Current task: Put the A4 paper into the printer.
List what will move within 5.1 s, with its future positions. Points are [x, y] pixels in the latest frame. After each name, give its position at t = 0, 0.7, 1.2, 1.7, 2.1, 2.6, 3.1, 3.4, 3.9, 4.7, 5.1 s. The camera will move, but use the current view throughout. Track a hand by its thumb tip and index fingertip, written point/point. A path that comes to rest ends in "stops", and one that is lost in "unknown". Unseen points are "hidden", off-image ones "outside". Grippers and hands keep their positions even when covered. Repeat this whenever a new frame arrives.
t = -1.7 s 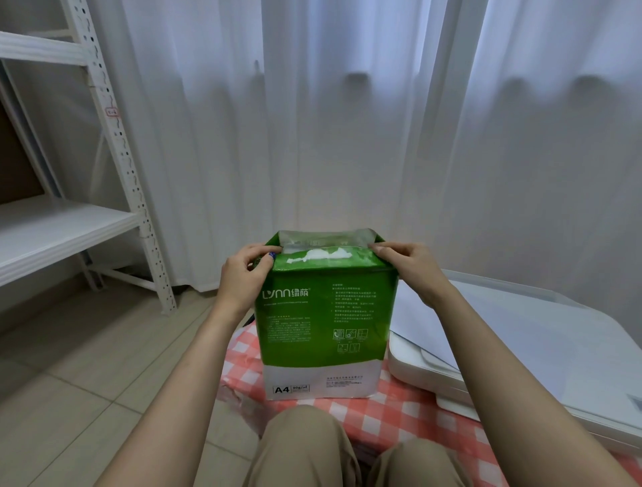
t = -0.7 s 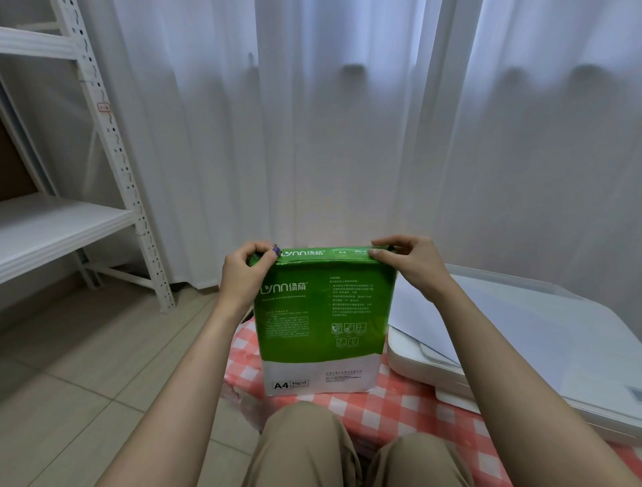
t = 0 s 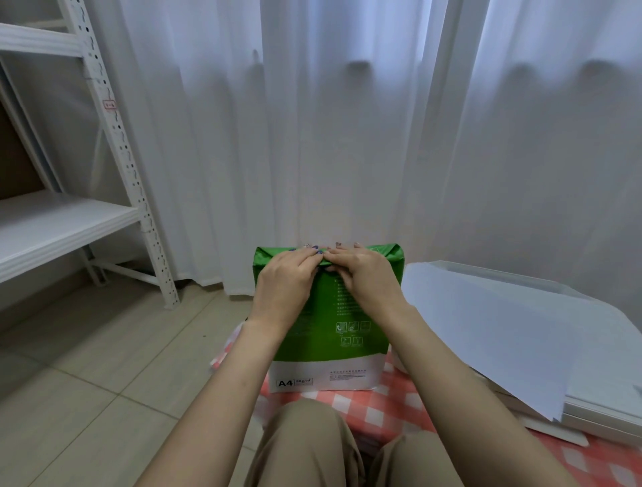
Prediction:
green A4 paper package: [328, 316] [328, 321] [328, 325] [325, 322] [327, 320] [316, 299] [274, 272] [305, 319] [321, 326] [319, 300] [320, 303]
left hand: [314, 271]/[319, 263] [305, 275]/[308, 272] [283, 269]/[285, 261] [272, 275]/[270, 262] [289, 304]/[279, 281] [292, 279]/[278, 264] [294, 247]/[284, 237] [341, 291]/[336, 278] [273, 301]/[276, 316] [274, 311]/[275, 306] [281, 301]/[280, 300]
right hand: [332, 269]/[323, 256] [353, 263]/[350, 259] [374, 264]/[370, 257] [380, 268]/[381, 250] [379, 264]/[398, 243] [360, 261]/[374, 257] [305, 267]/[299, 265] [314, 257]/[312, 262] [352, 282]/[353, 279] [355, 278]/[356, 274] [348, 294]/[355, 290]

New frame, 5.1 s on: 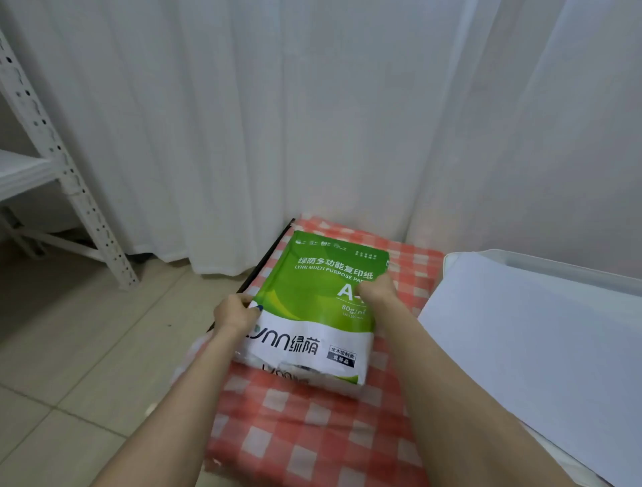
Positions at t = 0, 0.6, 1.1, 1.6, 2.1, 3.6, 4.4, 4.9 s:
stack of white paper sheets: [547, 351] [547, 351] [547, 351] [553, 362] [553, 369] [580, 381] stops
white printer paper support flap: hidden hidden [632, 285] [632, 285] [632, 285] [592, 266] [619, 243] [603, 238]
left hand: [258, 305]/[257, 300] [295, 285]/[294, 269] [433, 330]/[418, 295] [442, 335]/[449, 361] [441, 329]/[451, 343] [465, 273]/[470, 263] [472, 274]/[473, 263] [476, 275]/[473, 260]
right hand: [356, 293]/[364, 284] [361, 272]/[360, 270] [534, 312]/[545, 266] outside outside [593, 249]/[582, 252] [641, 199]/[624, 203] [635, 199]/[618, 199]

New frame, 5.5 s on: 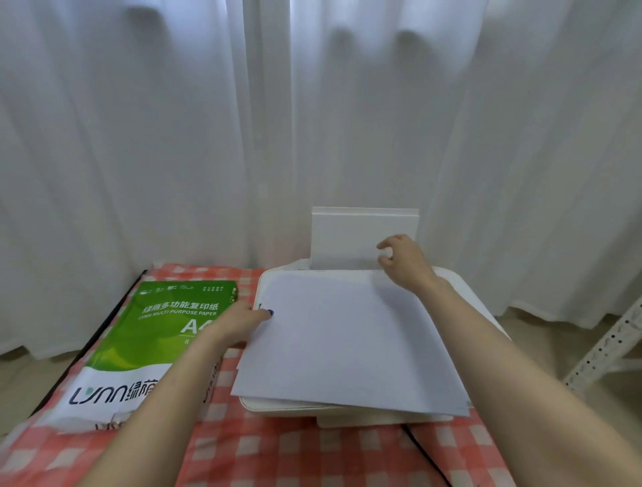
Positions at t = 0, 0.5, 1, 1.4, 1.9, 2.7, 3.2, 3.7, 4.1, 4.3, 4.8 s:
stack of white paper sheets: [346, 336] [346, 336] [346, 336] [346, 336] [346, 336] [346, 336] [337, 359] [329, 375] [325, 322] [334, 282] [360, 295]
left hand: [274, 311]/[268, 321] [272, 315]/[260, 312] [284, 311]/[276, 321] [284, 310]/[276, 315] [284, 307]/[277, 307] [279, 310]/[276, 297] [264, 329]/[250, 335] [247, 343]/[231, 357] [228, 311]/[233, 304] [229, 283]/[234, 278] [284, 300]/[273, 283]
right hand: [382, 256]/[379, 246] [417, 279]/[422, 266] [373, 233]/[379, 207] [362, 233]/[373, 214] [361, 227]/[369, 206] [350, 282]/[355, 272] [349, 317]/[358, 284] [344, 332]/[362, 297] [411, 292]/[409, 313] [414, 277]/[409, 276] [431, 297]/[434, 281]

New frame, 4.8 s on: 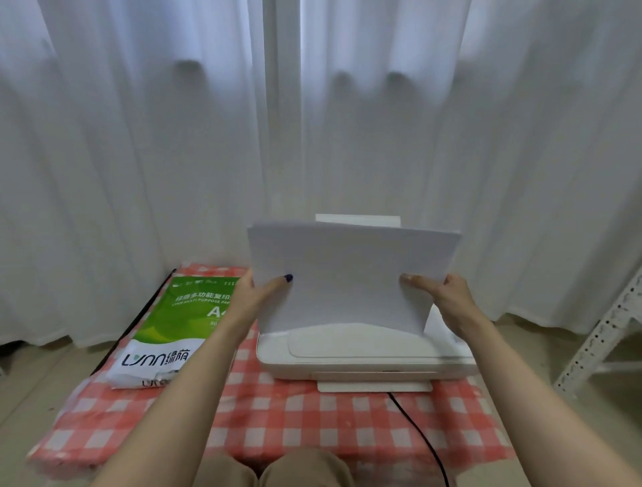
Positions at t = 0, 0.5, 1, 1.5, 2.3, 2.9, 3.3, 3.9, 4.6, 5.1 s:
stack of white paper sheets: [349, 276] [356, 258] [351, 275] [351, 280] [359, 270] [377, 238] [359, 198] [342, 239] [350, 223] [354, 230]
left hand: [291, 276]/[284, 266] [300, 262]/[299, 256] [258, 212]/[248, 250] [261, 214]/[263, 241] [268, 206]/[274, 236] [288, 231]/[274, 241] [315, 193]/[310, 202] [304, 207]/[302, 204] [323, 220]/[314, 217] [306, 243]/[303, 247]
right hand: [402, 277]/[406, 267] [403, 258]/[408, 252] [402, 262]/[405, 253] [404, 270]/[406, 253] [410, 264]/[411, 251] [439, 232]/[442, 229] [413, 219]/[416, 221] [404, 221]/[397, 222] [386, 223]/[385, 213] [402, 260]/[393, 263]

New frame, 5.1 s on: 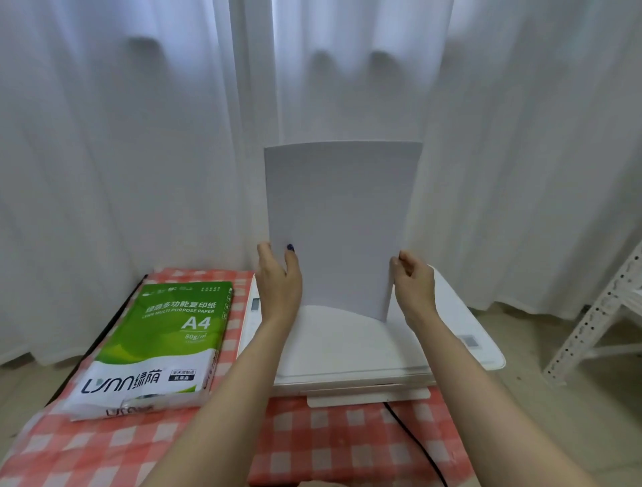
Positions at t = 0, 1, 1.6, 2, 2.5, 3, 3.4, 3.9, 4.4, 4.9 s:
stack of white paper sheets: [341, 229] [341, 183] [351, 158] [347, 174] [346, 197] [347, 204] [349, 211] [348, 218] [347, 223] [348, 228]
left hand: [287, 247]/[283, 251] [287, 210]/[281, 208] [312, 194]/[311, 187] [312, 201]/[306, 190] [310, 221]/[307, 208] [299, 217]/[304, 215] [301, 219]/[306, 217] [305, 223]/[305, 226] [304, 232]/[305, 236] [304, 241]/[306, 245]
right hand: [395, 261]/[386, 264] [401, 196]/[402, 192] [401, 179]/[402, 173] [389, 194]/[392, 187] [385, 217]/[389, 211] [385, 227]/[386, 224] [390, 228]/[391, 222] [388, 237]/[389, 231] [388, 242]/[390, 238] [390, 247]/[391, 248]

